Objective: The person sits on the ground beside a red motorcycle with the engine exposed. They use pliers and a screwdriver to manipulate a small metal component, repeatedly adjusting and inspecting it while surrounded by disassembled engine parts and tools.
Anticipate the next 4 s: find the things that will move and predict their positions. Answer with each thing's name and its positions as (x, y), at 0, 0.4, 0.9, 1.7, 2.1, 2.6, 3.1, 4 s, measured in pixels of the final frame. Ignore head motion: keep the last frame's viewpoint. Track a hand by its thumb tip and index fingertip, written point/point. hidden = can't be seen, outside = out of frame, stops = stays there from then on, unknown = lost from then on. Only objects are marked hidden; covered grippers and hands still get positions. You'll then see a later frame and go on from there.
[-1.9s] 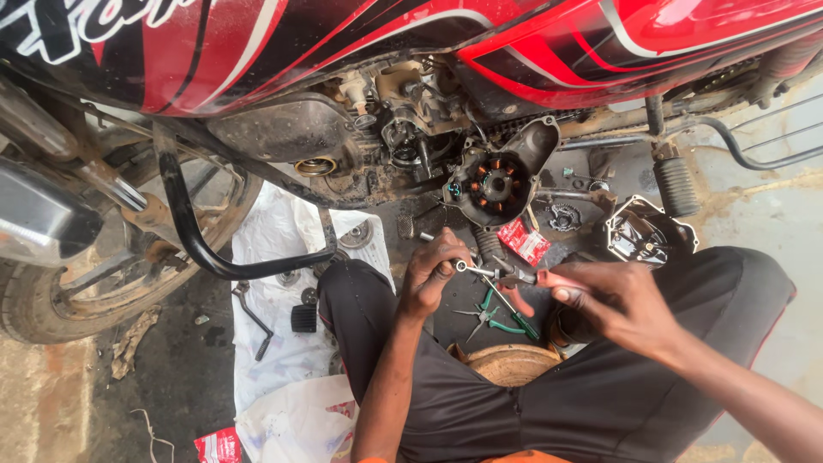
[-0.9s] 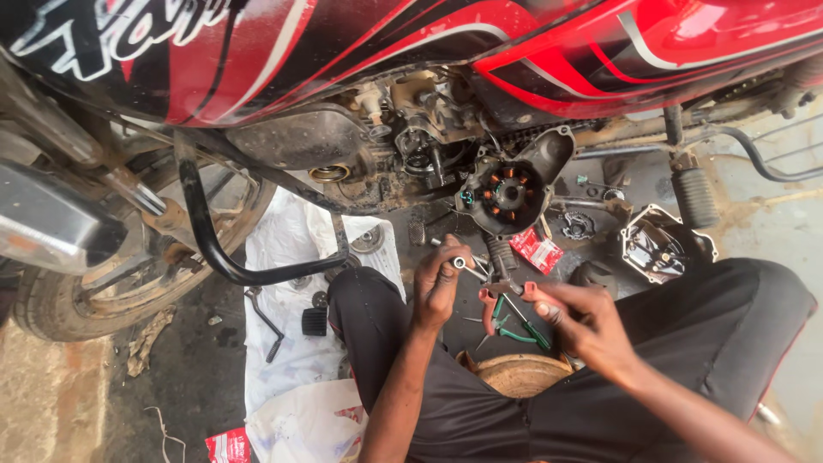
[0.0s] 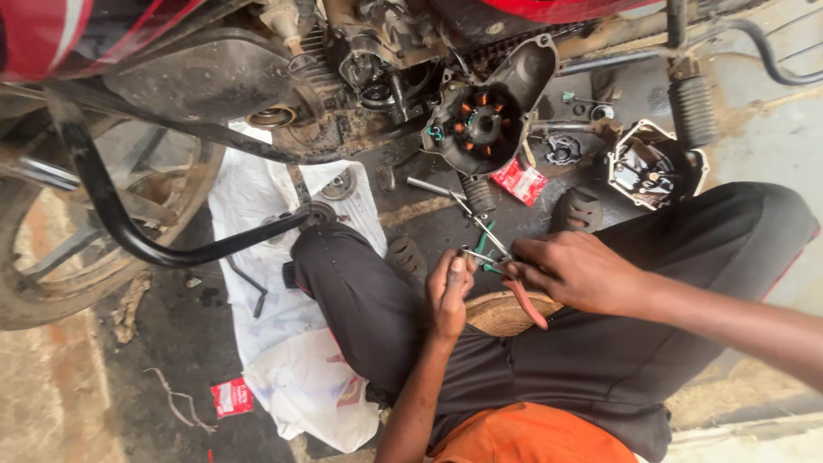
red-handled long-nose pliers: (507, 271) (512, 280) (512, 282) (488, 289) (517, 294) (522, 284) (518, 274) (534, 279)
small hollow metal tube: (460, 253) (449, 258) (458, 258) (446, 267) (446, 292) (460, 294) (472, 291) (466, 306)
left hand: (449, 260)/(465, 270) (435, 259)/(458, 274) (448, 264)/(468, 275) (444, 272)/(459, 277) (448, 286)/(458, 281) (449, 291)/(470, 283) (463, 288)/(477, 286) (452, 302)/(476, 303)
right hand: (505, 272)/(515, 265) (498, 273)/(526, 276) (494, 276)/(521, 272) (482, 293)/(499, 291) (529, 316)/(527, 291) (531, 314)/(521, 270) (531, 281)/(524, 256) (565, 309)/(517, 275)

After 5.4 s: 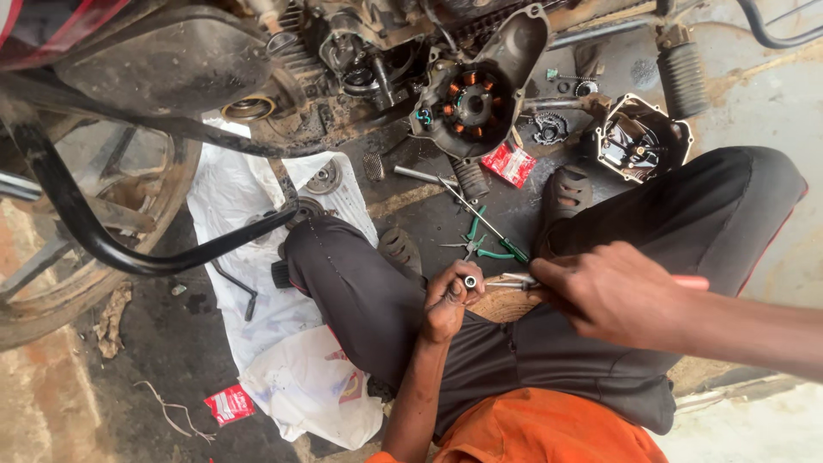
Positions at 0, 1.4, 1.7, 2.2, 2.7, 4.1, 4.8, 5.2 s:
red-handled long-nose pliers: (535, 283) (519, 298) (521, 306) (497, 315) (502, 316) (505, 319) (498, 318) (509, 336)
small hollow metal tube: (469, 282) (472, 294) (471, 296) (451, 296) (459, 310) (459, 325) stops
left hand: (454, 283)/(478, 290) (468, 290)/(480, 285) (468, 297)/(477, 290) (449, 298)/(456, 293) (449, 311)/(462, 304) (453, 326)/(470, 327) stops
right hand: (576, 314)/(537, 262) (525, 314)/(529, 297) (521, 317)/(533, 311) (490, 308)/(500, 308) (493, 324)/(507, 312) (533, 343)/(513, 309) (517, 333)/(524, 324) (498, 332)/(522, 343)

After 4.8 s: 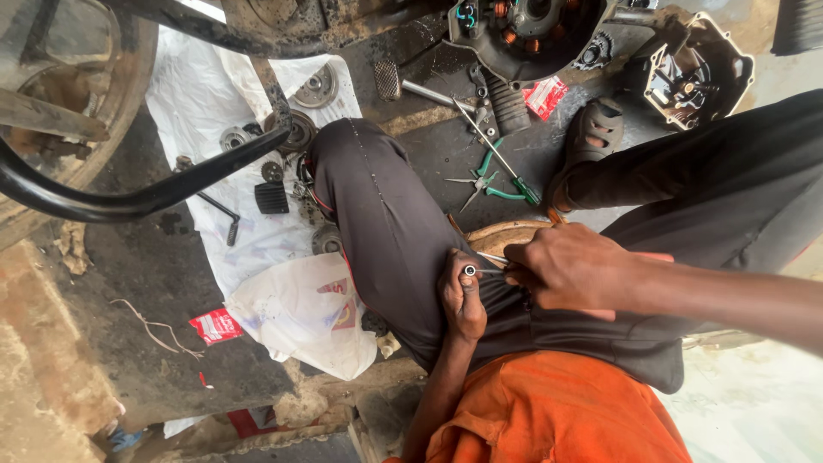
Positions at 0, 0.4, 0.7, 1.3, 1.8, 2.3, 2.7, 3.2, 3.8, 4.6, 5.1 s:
red-handled long-nose pliers: (512, 268) (520, 286) (561, 285) (617, 283) (597, 263) (556, 258) (552, 267) (562, 276) (581, 257) (584, 279) (575, 256)
small hollow metal tube: (469, 271) (467, 275) (463, 276) (468, 267) (462, 231) (459, 243) (464, 242) (474, 244) (466, 250) (477, 252) (484, 250)
left hand: (463, 271)/(478, 274) (463, 275)/(478, 272) (466, 276)/(472, 264) (474, 270)/(469, 257) (471, 236)/(467, 222) (469, 240)/(463, 230) (471, 243)/(466, 230) (479, 247)/(469, 236) (473, 251)/(465, 241) (464, 249)/(484, 228) (469, 246)/(488, 235)
right hand: (532, 285)/(539, 276) (509, 282)/(532, 293) (552, 304)/(546, 299) (609, 296)/(579, 276) (644, 281)/(617, 227) (597, 239)/(591, 173) (625, 212)/(605, 179) (598, 219)/(630, 193) (621, 211)/(670, 167) (604, 246)/(669, 200) (602, 235)/(649, 185)

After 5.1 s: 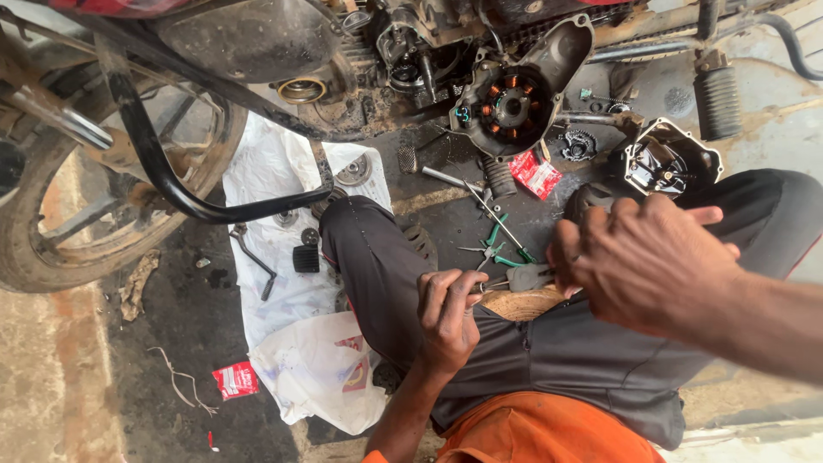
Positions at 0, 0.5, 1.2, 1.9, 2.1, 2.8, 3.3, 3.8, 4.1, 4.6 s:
red-handled long-nose pliers: (540, 275) (547, 268) (542, 243) (506, 222) (554, 225) stops
small hollow metal tube: (478, 288) (455, 279) (457, 290) (460, 264) (495, 238) outside outside outside outside outside
left hand: (467, 286)/(480, 273) (457, 277)/(459, 264) (464, 290)/(468, 278) (476, 259)/(473, 252) (508, 235)/(495, 224) (482, 234)/(483, 224) (461, 249)/(462, 245) (470, 254)/(468, 245) (469, 254)/(468, 245) (478, 247)/(478, 242)
right hand: (574, 275)/(607, 233) (604, 273)/(592, 239) (585, 240)/(588, 180) (487, 255)/(491, 238) (518, 257)/(502, 214) outside outside outside outside outside

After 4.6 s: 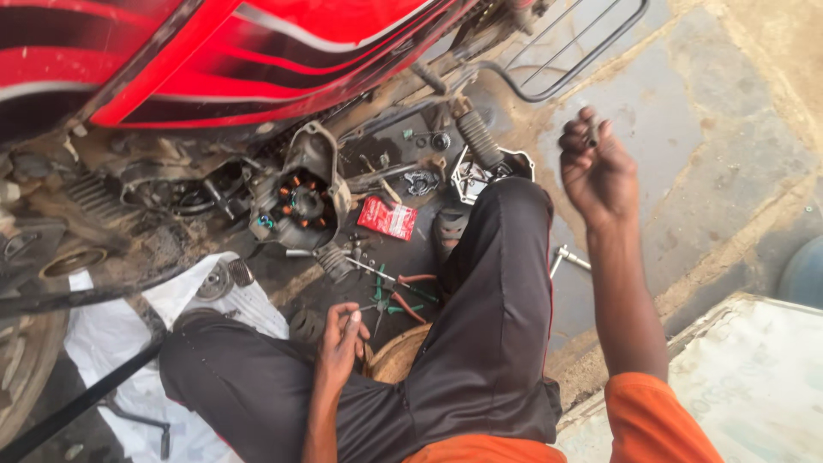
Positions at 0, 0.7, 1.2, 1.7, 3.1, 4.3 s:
small hollow metal tube: (592, 134) (742, 168) (676, 110) (627, 68) (575, 154) (567, 94)
right hand: (609, 125)/(588, 116) (750, 184)/(765, 173) (629, 92)/(626, 77) (616, 94)/(608, 84) (585, 131)/(576, 145) (580, 94)/(590, 95)

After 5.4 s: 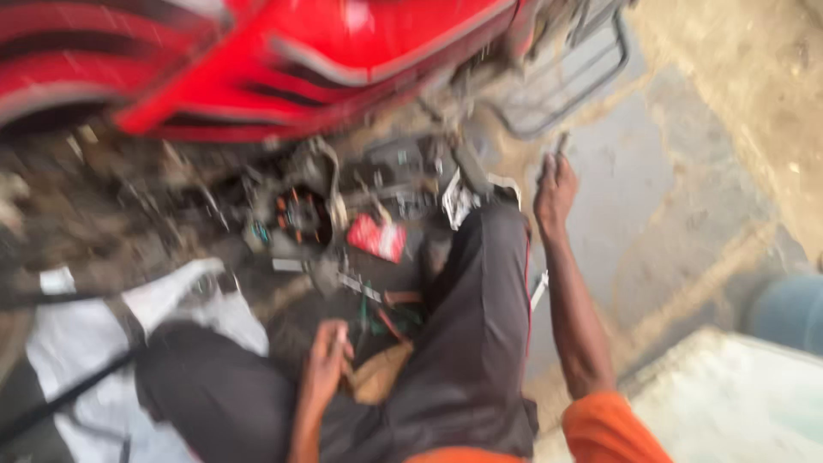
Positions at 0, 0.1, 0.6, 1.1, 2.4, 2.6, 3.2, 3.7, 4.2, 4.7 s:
small hollow metal tube: (561, 148) (551, 156) (528, 237) (405, 373) (510, 359) (589, 331) (529, 298) (524, 303) (553, 305) hidden
left hand: (342, 332)/(347, 327) (349, 335)/(349, 330) (353, 328)/(352, 323) (389, 391)/(391, 360) (453, 390)/(438, 348) (389, 356)/(382, 324) (341, 451)/(335, 442) (345, 436)/(341, 429) stops
right hand: (541, 145)/(541, 160) (538, 158)/(534, 174) (502, 228)/(501, 222) (391, 393)/(389, 397) (547, 369)/(551, 358) (612, 344)/(619, 340) (521, 295)/(527, 288) (533, 314)/(536, 311) (542, 302)/(544, 298) (507, 299)/(512, 292)

